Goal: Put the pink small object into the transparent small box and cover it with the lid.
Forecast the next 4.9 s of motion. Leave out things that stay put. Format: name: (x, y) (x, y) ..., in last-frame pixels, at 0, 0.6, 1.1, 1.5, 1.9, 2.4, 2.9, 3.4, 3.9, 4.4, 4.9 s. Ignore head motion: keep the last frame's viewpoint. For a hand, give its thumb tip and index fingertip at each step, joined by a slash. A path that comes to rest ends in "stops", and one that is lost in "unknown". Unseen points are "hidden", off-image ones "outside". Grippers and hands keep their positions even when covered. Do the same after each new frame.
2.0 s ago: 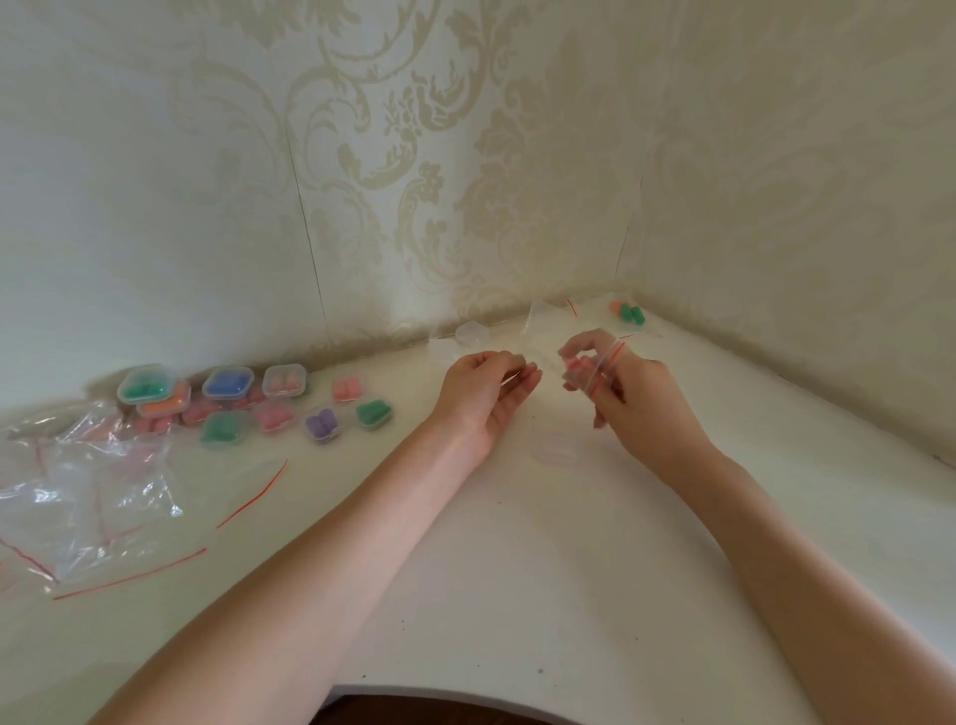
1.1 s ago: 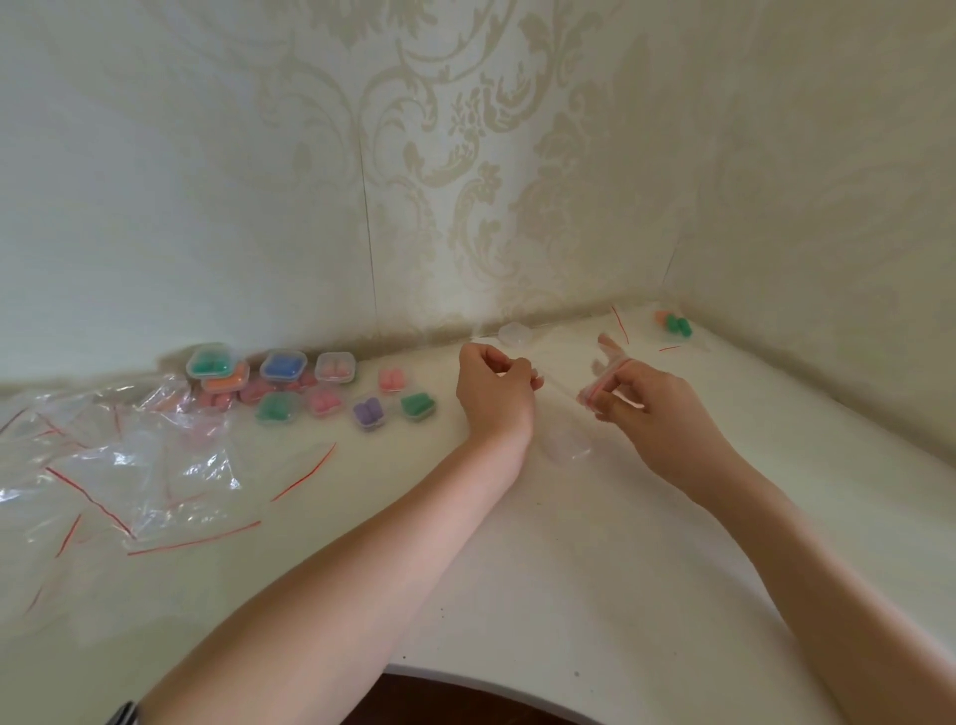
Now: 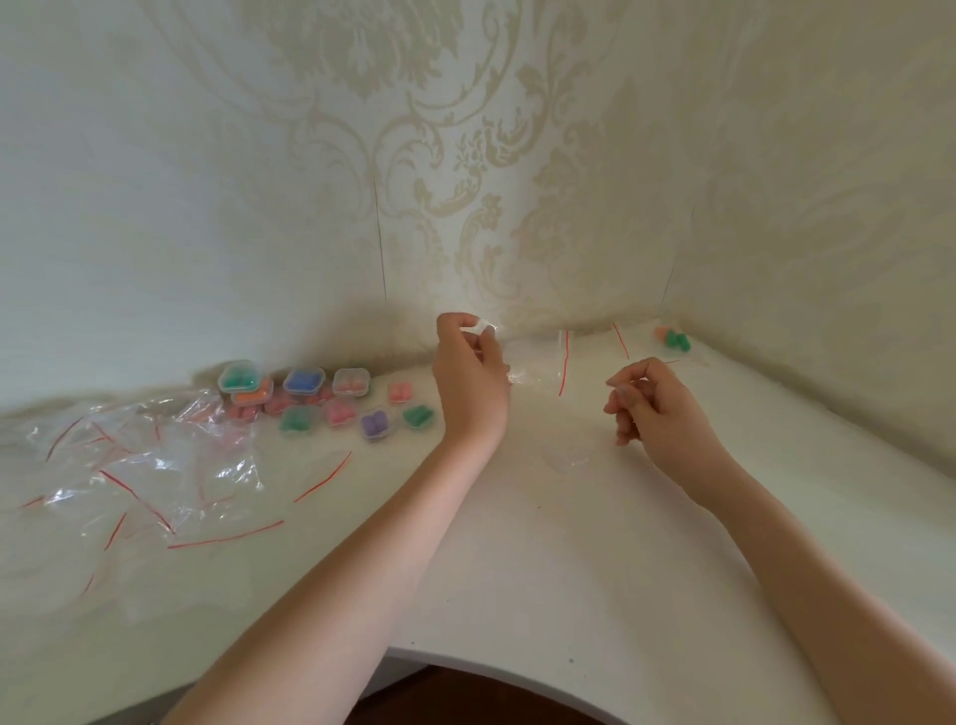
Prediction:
clear zip bag with red stripe: (529, 359) (195, 395) (193, 409) (191, 421) stops
small transparent lidded box: (568, 454) (516, 463) (476, 471) (516, 433) (531, 406) (538, 394) (537, 402) (530, 400) (528, 404) (524, 409) (526, 413)
left hand: (482, 327)/(479, 324) (99, 359)/(111, 347) (218, 342)/(233, 321) (535, 388)/(563, 423) (542, 393)/(565, 420) (540, 395)/(550, 397) (541, 397)/(565, 409) (518, 372)/(548, 389) (547, 417)/(537, 393) (524, 368)/(554, 385) (543, 438)/(548, 395)
right hand: (629, 389)/(611, 391) (526, 427)/(554, 428) (472, 437)/(510, 427) (511, 432)/(542, 407) (539, 417)/(533, 381) (545, 409)/(551, 360) (547, 422)/(550, 389) (544, 419)/(568, 418) (599, 410)/(580, 409) (571, 422)/(555, 418) (559, 401)/(563, 404)

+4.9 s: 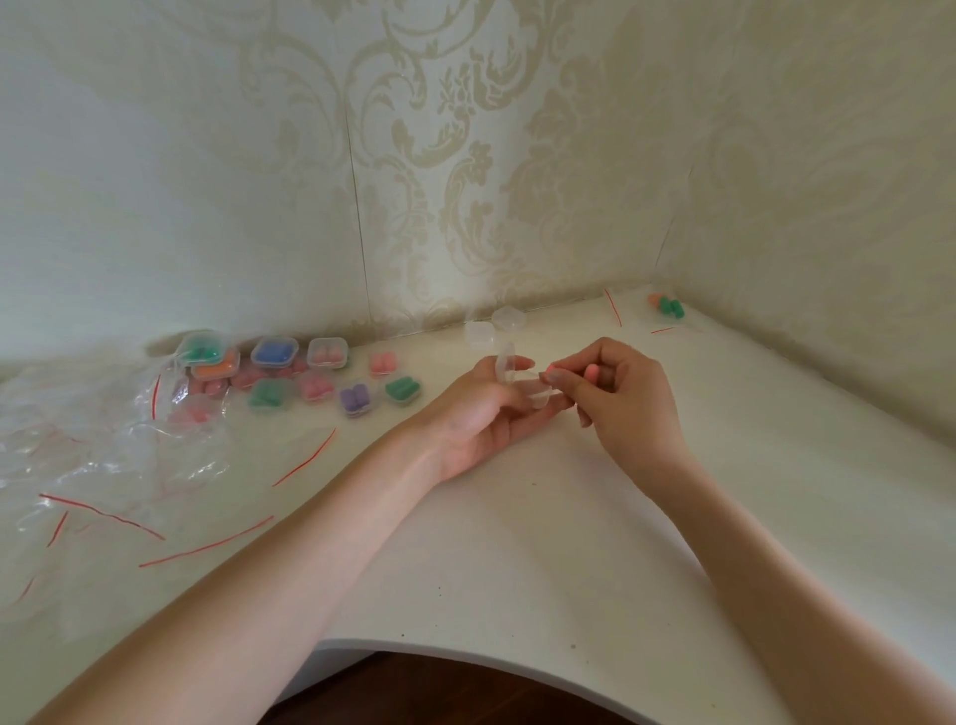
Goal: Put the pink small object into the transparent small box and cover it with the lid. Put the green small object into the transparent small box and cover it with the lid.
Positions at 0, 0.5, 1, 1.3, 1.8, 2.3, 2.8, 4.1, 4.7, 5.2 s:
pink earplugs: (585, 390) (578, 384) (538, 395) (548, 403) (549, 396) (552, 408) (547, 386) (506, 369) (418, 368) (351, 367)
small transparent lidded box: (524, 386) (522, 377) (532, 384) (542, 391) (541, 389) (549, 399) (547, 383) (503, 365) (417, 365) (351, 364)
left hand: (535, 410)/(541, 365) (535, 397)/(562, 357) (542, 402)/(555, 366) (551, 412)/(568, 377) (545, 403)/(575, 378) (545, 407)/(571, 388) (549, 374)/(566, 380) (514, 363)/(512, 348) (359, 345)/(352, 336) (457, 377)/(472, 370)
right hand: (554, 372)/(558, 374) (538, 382)/(530, 378) (576, 350)/(578, 314) (557, 369)/(558, 362) (550, 361)/(551, 388) (550, 360)/(528, 373) (554, 361)/(532, 368) (590, 336)/(556, 341) (577, 356)/(548, 372) (594, 349)/(603, 339)

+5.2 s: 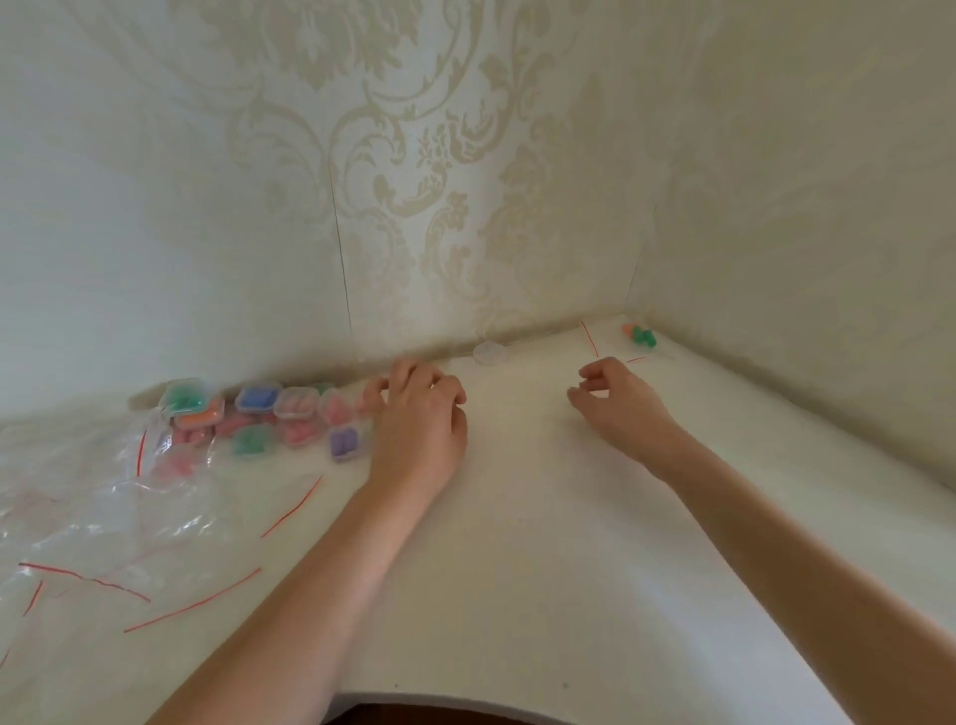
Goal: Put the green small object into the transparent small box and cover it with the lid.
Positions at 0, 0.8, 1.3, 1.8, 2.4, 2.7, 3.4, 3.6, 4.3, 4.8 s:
green earplugs: (644, 338) (596, 348) (643, 412) (614, 362) (601, 405) (589, 401) (561, 391) (572, 374) (584, 385) (578, 386)
clear zip bag with red stripe: (617, 336) (592, 337) (619, 396) (592, 356) (601, 390) (583, 398) (560, 378) (588, 377) (594, 391) (592, 393)
left hand: (441, 414)/(456, 406) (452, 402)/(461, 405) (602, 368)/(593, 393) (575, 368)/(582, 380) (583, 402)/(575, 418) (568, 389)/(561, 412) (610, 401)/(608, 410) (596, 376)/(589, 405) (563, 366)/(564, 384) (553, 374)/(563, 380)
right hand: (572, 382)/(581, 371) (619, 327)/(609, 325) (603, 387)/(597, 389) (579, 390)/(585, 392) (626, 372)/(631, 387) (615, 399)/(577, 384) (584, 404)/(559, 385) (602, 405)/(578, 338) (577, 398)/(570, 358) (581, 390)/(572, 378)

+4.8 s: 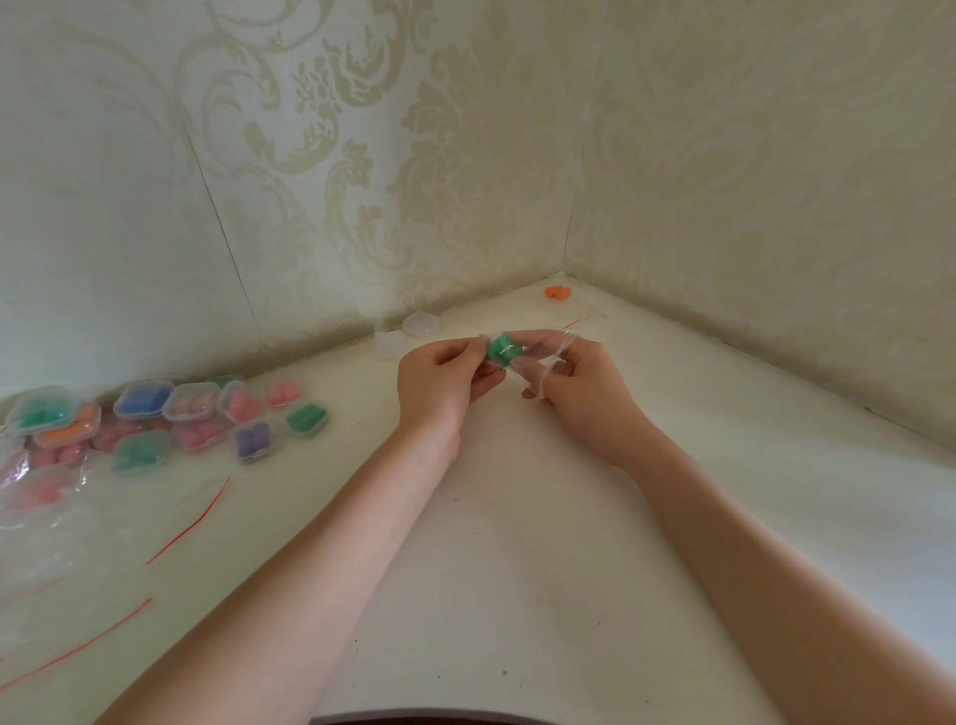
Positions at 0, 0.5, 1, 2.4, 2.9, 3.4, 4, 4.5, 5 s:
green earplugs: (503, 350) (513, 346) (535, 343) (533, 348) hidden hidden (426, 345) (500, 361) (512, 353)
clear zip bag with red stripe: (526, 356) (525, 353) (531, 352) (413, 350) (176, 511) (158, 482) stops
small transparent lidded box: (391, 344) (391, 344) (391, 344) (391, 344) (391, 344) (391, 344) (388, 340) (440, 332) (457, 344)
left hand: (484, 340)/(495, 346) (473, 340)/(477, 350) (487, 341)/(495, 350) (320, 340)/(339, 314) (58, 467)/(113, 460) (120, 395)/(166, 390) (331, 326)/(346, 325) (451, 347)/(451, 328) (465, 359)/(459, 329)
right hand: (514, 355)/(504, 342) (510, 352)/(515, 350) (521, 349)/(517, 355) (531, 357)/(520, 355) (548, 413)/(518, 427) (463, 348)/(472, 404) (377, 345)/(389, 318) (442, 334)/(441, 322) (492, 340)/(463, 350)

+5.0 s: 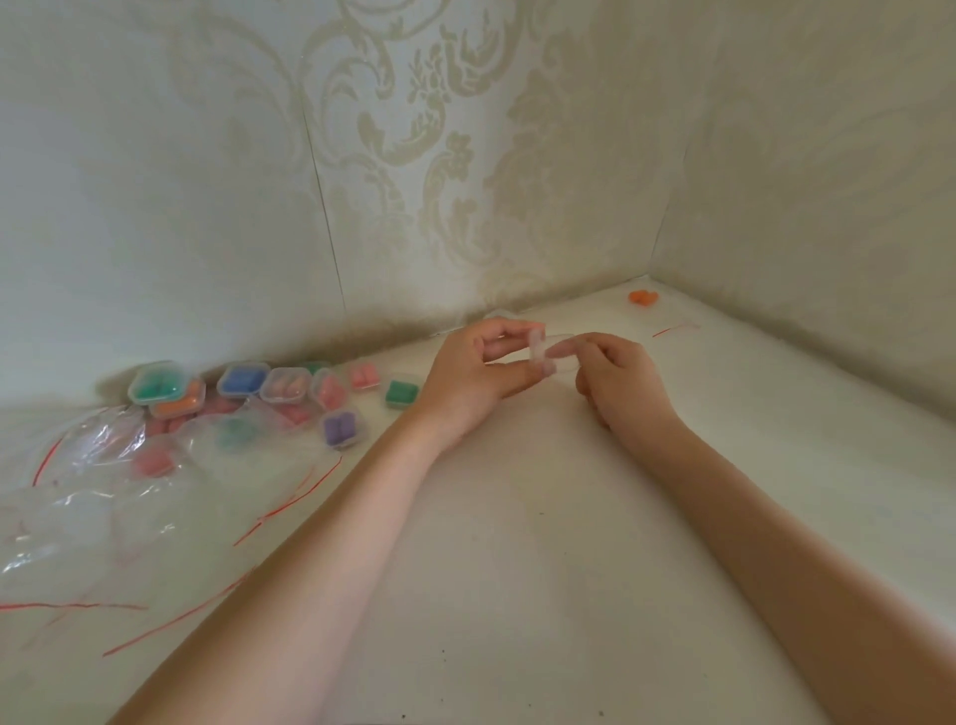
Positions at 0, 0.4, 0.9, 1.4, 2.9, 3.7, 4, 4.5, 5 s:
green earplugs: (603, 361) (612, 356) (583, 351) (578, 362) (531, 368) (534, 368) (537, 374) hidden hidden
small transparent lidded box: (544, 348) (537, 360) (542, 361) (543, 367) (532, 368) (535, 364) (533, 369) hidden hidden
left hand: (554, 365)/(549, 333) (552, 373)/(543, 341) (553, 371)/(550, 342) (551, 375)/(562, 349) (531, 341)/(544, 356) (526, 318)/(546, 348) (540, 358)/(537, 336) (391, 314)/(394, 332) (376, 329)/(403, 311)
right hand: (581, 346)/(549, 354) (605, 329)/(574, 334) (551, 349)/(555, 352) (544, 358)/(534, 347) (533, 367)/(547, 360) (558, 331)/(549, 304) (569, 323)/(571, 282) (581, 326)/(583, 301) (625, 357)/(602, 327)

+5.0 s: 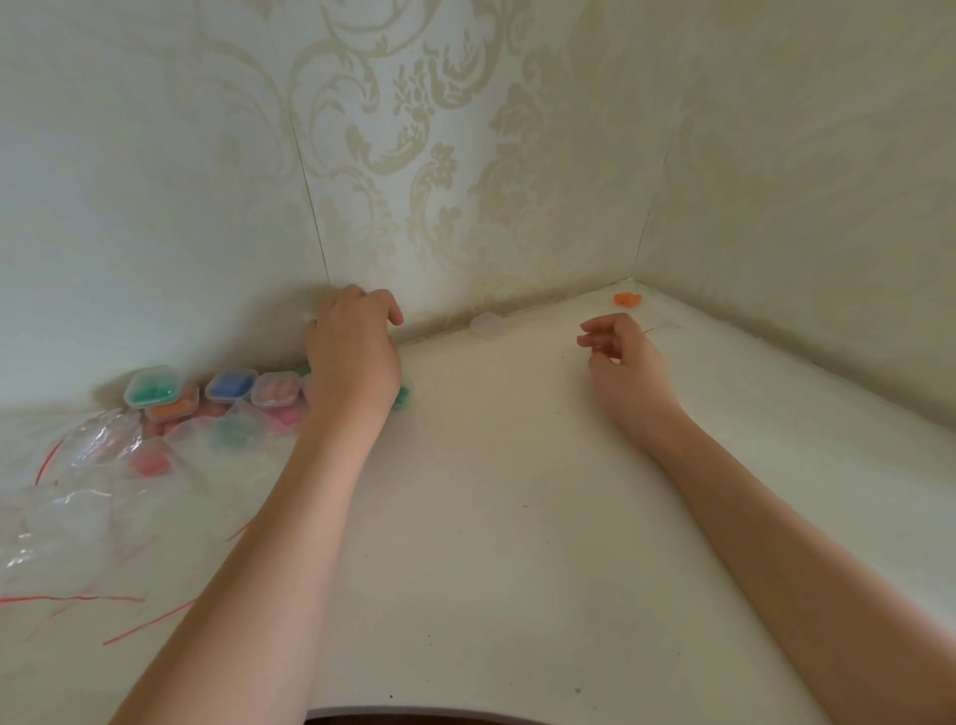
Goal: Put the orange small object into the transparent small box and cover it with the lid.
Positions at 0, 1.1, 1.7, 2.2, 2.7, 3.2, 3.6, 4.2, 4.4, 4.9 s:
orange earplugs: (627, 299) hidden hidden hidden hidden hidden hidden hidden hidden (556, 351)
clear zip bag with red stripe: (642, 312) (576, 378) (561, 354) (554, 385) (570, 371) (562, 372) (565, 371) (577, 360) (597, 346) (591, 354)
left hand: (366, 333)/(393, 315) (581, 361)/(574, 382) (550, 335)/(542, 359) (553, 360)/(553, 373) (565, 358)/(562, 360) (559, 355)/(562, 367) (561, 355)/(560, 390) (575, 348)/(553, 379) (613, 363)/(600, 380) (538, 343)/(549, 347)
right hand: (607, 357)/(585, 328) (573, 362)/(579, 384) (568, 366)/(570, 370) (557, 377)/(558, 385) (569, 368)/(574, 376) (561, 371)/(571, 384) (580, 363)/(580, 353) (580, 372)/(574, 399) (588, 368)/(559, 334) (592, 334)/(559, 328)

